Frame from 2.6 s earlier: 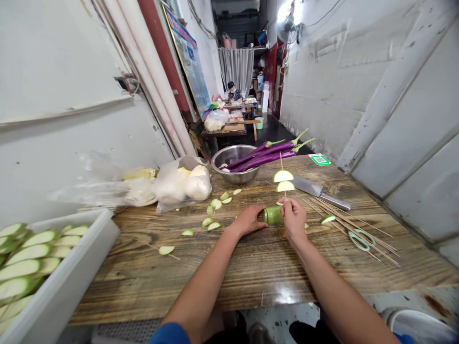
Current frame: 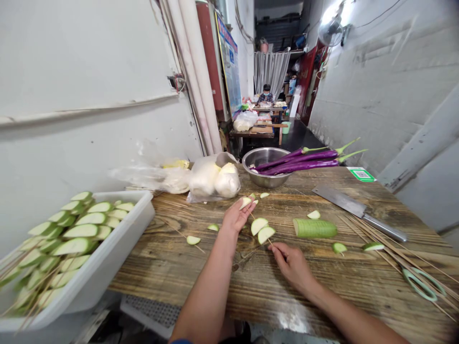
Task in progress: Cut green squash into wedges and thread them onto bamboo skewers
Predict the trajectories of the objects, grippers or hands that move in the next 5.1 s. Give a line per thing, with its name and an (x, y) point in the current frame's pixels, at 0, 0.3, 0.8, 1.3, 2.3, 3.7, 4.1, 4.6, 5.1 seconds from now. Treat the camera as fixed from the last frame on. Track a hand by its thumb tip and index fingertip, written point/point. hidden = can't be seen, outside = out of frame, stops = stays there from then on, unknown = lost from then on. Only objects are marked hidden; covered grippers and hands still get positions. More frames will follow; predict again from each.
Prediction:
green squash wedge: (245, 203) (245, 203) (246, 204) (247, 205) (252, 206) (257, 208) stops
left hand: (243, 200)/(245, 198) (243, 200)/(246, 198) (245, 201)/(247, 198) (246, 201)/(250, 197) (250, 202)/(253, 199) (256, 204)/(258, 202) stops

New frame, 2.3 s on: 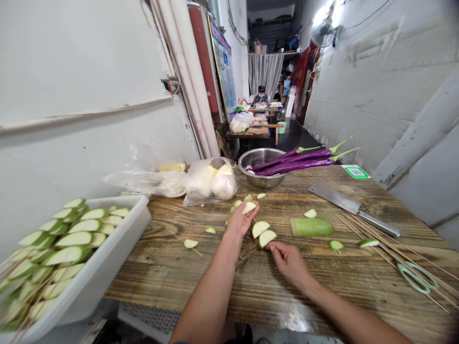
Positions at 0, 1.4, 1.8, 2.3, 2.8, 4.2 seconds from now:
bamboo skewer with squash wedges: (267, 237) (268, 237) (269, 236) (269, 236) (269, 236) (276, 225)
left hand: (247, 203)/(250, 200) (253, 205)/(255, 203) (253, 205)/(256, 203) (254, 205)/(257, 203) (254, 205)/(257, 203) (250, 198)/(257, 193)
right hand: (271, 247)/(265, 254) (272, 246)/(267, 255) (272, 246)/(266, 253) (273, 245)/(268, 252) (273, 246)/(267, 253) (286, 232)/(281, 234)

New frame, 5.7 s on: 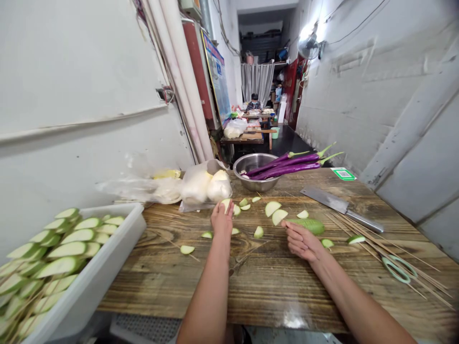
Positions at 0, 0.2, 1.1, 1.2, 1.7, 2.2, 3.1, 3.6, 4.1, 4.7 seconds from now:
bamboo skewer with squash wedges: (279, 216) (278, 217) (308, 201) (307, 201) (306, 202) (299, 205) stops
green squash wedge: (226, 204) (214, 207) (212, 218) stops
green squash wedge: hidden hidden hidden hidden hidden hidden (286, 230) (286, 231) (287, 232) (272, 218)
left hand: (223, 204)/(223, 201) (215, 207)/(215, 201) (292, 238)/(290, 217) (291, 238)/(291, 219) (289, 237)/(293, 221) (289, 238)/(291, 219) (290, 238)/(290, 222) (290, 238)/(290, 223) (290, 239)/(291, 228) (275, 224)/(271, 214)
right hand: (287, 225)/(284, 226) (285, 225)/(283, 225) (312, 210)/(311, 210) (311, 210)/(310, 210) (310, 211)/(307, 210) (303, 212)/(298, 213) (300, 211)/(295, 212) stops

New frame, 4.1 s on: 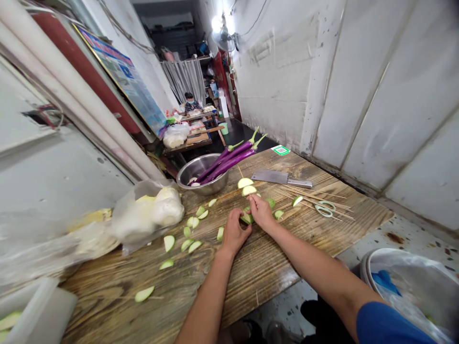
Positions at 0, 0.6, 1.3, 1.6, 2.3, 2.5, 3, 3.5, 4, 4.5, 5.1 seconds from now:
bamboo skewer with squash wedges: (249, 190) (246, 191) (219, 238) stops
green squash wedge: (244, 220) (226, 214) (190, 219) (190, 221) (191, 220) (191, 220) (191, 221) (192, 220) (194, 218) (195, 220) (198, 219)
left hand: (248, 225)/(246, 215) (229, 219)/(224, 211) (183, 218)/(187, 213) (182, 218)/(186, 213) (181, 218)/(187, 212) (182, 218)/(187, 212) (182, 218)/(187, 212) (183, 217)/(189, 212) (190, 213)/(192, 211) (191, 216)/(195, 212) (194, 215)/(197, 211)
right hand: (251, 198)/(246, 200) (249, 200)/(244, 202) (226, 243)/(226, 251) (227, 245)/(225, 252) (227, 245)/(225, 253) stops

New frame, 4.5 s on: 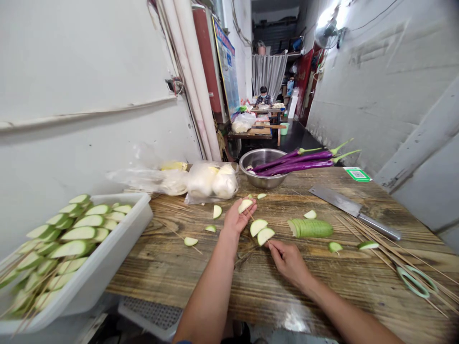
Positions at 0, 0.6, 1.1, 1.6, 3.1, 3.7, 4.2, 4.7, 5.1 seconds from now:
green squash wedge: (245, 205) (248, 207) (251, 208) (254, 209) (257, 209) stops
left hand: (243, 200)/(247, 198) (246, 200)/(250, 199) (250, 201)/(253, 201) (253, 202)/(256, 202) (256, 202)/(259, 202) stops

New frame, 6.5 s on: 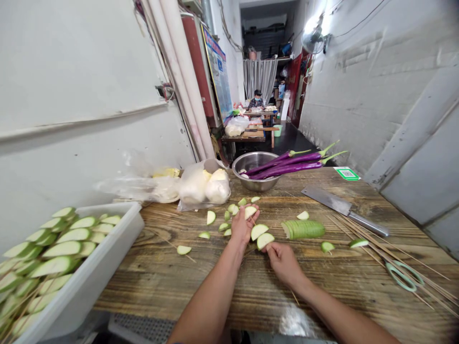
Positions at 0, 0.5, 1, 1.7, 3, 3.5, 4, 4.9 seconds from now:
bamboo skewer with squash wedges: (265, 241) (265, 239) (265, 238) (265, 239) (264, 230) (270, 223) (265, 219) (265, 222)
green squash wedge: (250, 212) (250, 211) (252, 212) (254, 213) (255, 211) (261, 203) (256, 201) (256, 201)
left hand: (244, 205)/(250, 206) (245, 206)/(251, 205) (246, 206)/(252, 207) (249, 207)/(254, 208) (247, 204)/(258, 204) (270, 216)/(274, 212) (266, 214)/(271, 213) (254, 204)/(264, 206)
right hand: (267, 246)/(261, 256) (267, 245)/(261, 254) (267, 244)/(264, 254) (268, 245)/(265, 255) (268, 238)/(263, 246) (273, 230)/(268, 239) (270, 234)/(265, 240) (270, 235)/(265, 242)

